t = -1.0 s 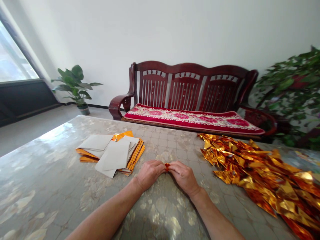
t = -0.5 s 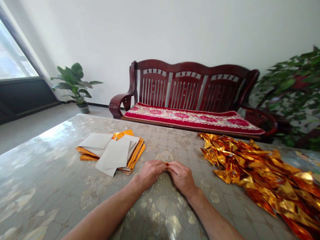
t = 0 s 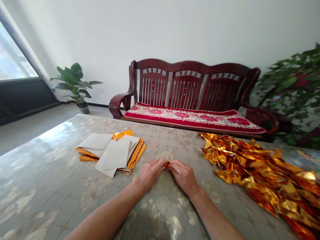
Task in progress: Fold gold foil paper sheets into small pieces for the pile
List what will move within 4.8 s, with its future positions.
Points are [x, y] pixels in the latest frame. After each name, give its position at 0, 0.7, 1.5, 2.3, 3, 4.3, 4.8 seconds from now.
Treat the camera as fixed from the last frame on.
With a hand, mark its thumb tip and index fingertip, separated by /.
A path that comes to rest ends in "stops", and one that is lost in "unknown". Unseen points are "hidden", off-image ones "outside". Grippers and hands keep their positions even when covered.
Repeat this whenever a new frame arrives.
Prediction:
left hand: [166, 167]/[167, 165] [164, 167]/[167, 166] [164, 166]/[167, 165] [161, 164]/[164, 166] [158, 164]/[163, 166] [160, 161]/[164, 161] [156, 155]/[161, 155]
right hand: [171, 166]/[166, 166] [174, 167]/[166, 163] [174, 166]/[166, 164] [175, 166]/[168, 166] [176, 166]/[169, 167] [176, 164]/[171, 159] [178, 162]/[172, 158]

